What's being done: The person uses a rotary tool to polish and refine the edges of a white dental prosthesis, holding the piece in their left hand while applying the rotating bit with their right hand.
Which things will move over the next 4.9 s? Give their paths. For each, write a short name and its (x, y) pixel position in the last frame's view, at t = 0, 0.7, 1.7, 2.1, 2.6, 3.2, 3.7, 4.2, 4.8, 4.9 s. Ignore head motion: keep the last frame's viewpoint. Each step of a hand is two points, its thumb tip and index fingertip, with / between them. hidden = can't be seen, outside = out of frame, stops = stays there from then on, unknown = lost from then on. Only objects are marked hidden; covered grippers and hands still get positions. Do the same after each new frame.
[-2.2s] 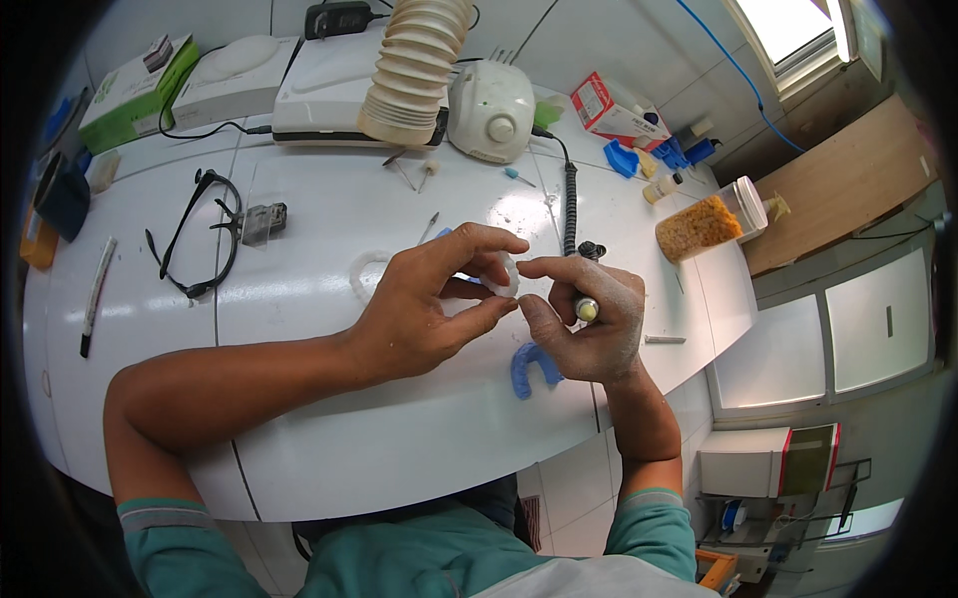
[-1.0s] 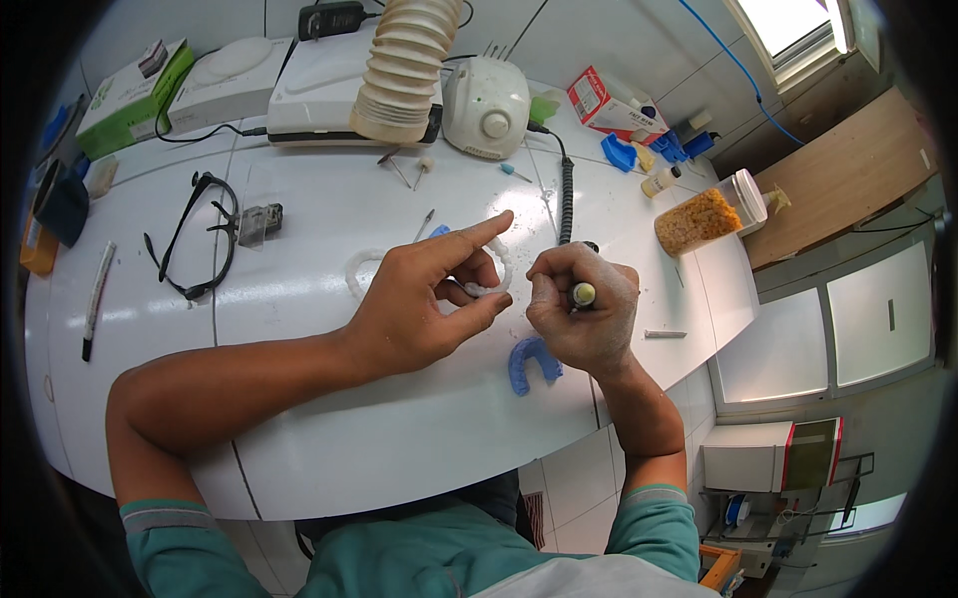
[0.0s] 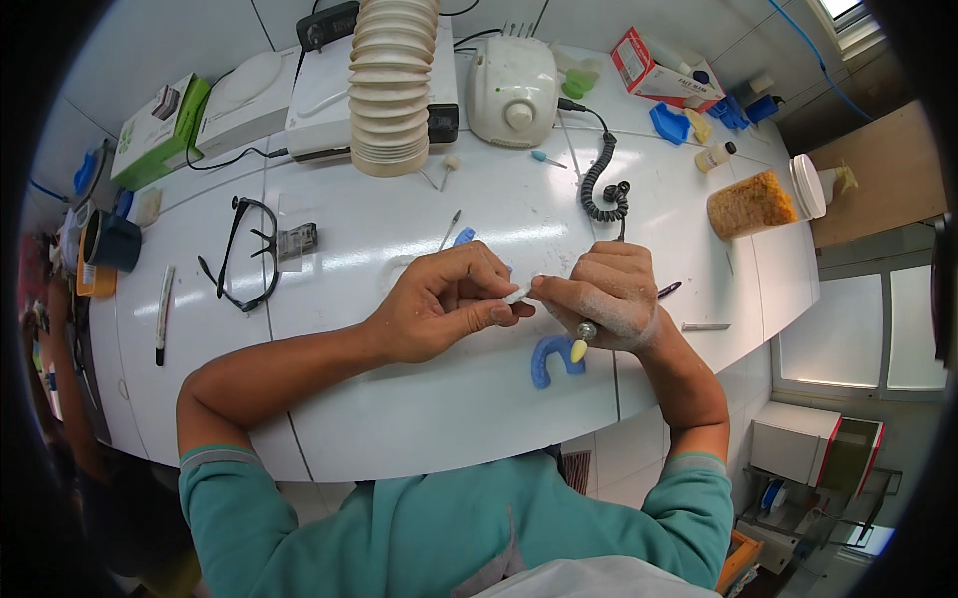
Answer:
translucent white dental prosthesis: (516, 295) (516, 301) (522, 316) (526, 317) (529, 322) (526, 310) (526, 300) (531, 305) (524, 293) (522, 293)
rotary handpiece with yellow polishing bit: (599, 303) (592, 314) (594, 317) (597, 317) (594, 321) (604, 295) (596, 295) (599, 296) (598, 287) (597, 281)
left hand: (502, 311)/(506, 302) (510, 356)/(529, 276) (515, 361)/(526, 276) (516, 366)/(536, 282) (514, 369)/(538, 293) (518, 355)/(530, 282) (516, 329)/(529, 272) (520, 337)/(534, 276) (522, 334)/(527, 260) (520, 334)/(525, 261)
right hand: (542, 306)/(540, 286) (534, 309)/(529, 288) (532, 326)/(531, 300) (541, 336)/(537, 317) (548, 337)/(544, 325) (561, 316)/(558, 300) (554, 306)/(549, 299) (559, 312)/(553, 308) (536, 321)/(568, 289) (525, 340)/(572, 282)

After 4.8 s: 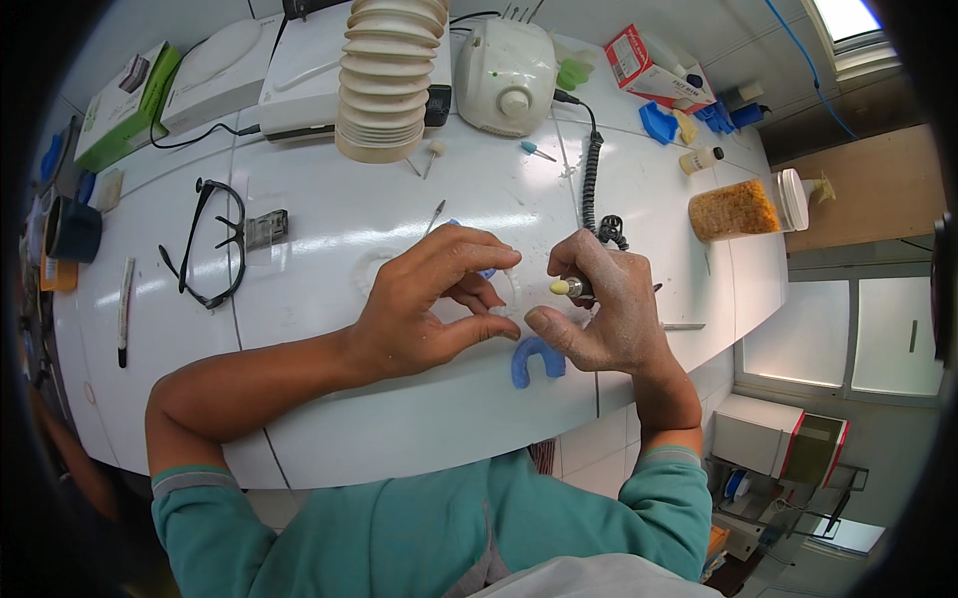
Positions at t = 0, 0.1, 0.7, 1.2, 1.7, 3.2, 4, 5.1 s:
rotary handpiece with yellow polishing bit: (590, 289) (588, 282) (577, 288) (573, 291) (573, 295) (562, 295) stops
right hand: (524, 322)/(557, 289) (512, 342)/(561, 282) (497, 339)/(545, 276) (494, 341)/(545, 284) (495, 340)/(544, 285) (487, 345)/(526, 285) stops

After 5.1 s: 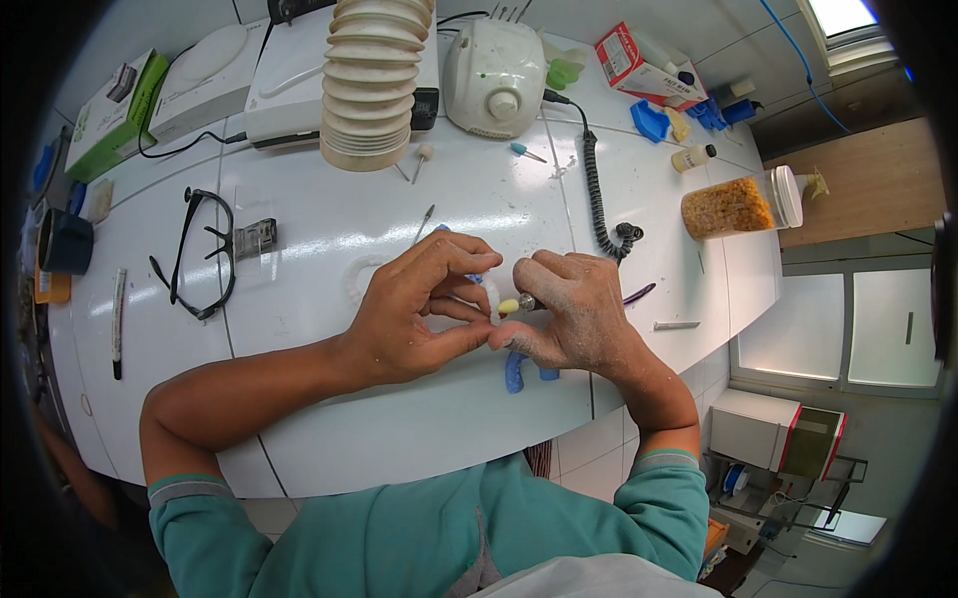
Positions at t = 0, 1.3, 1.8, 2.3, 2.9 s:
left hand: (493, 338)/(499, 262) (491, 334)/(497, 268) (488, 332)/(508, 274) (489, 335)/(517, 283) (490, 339)/(516, 278)
right hand: (483, 356)/(518, 290) (483, 355)/(522, 293) (496, 338)/(519, 295) (526, 322)/(516, 310) (520, 327)/(522, 315)

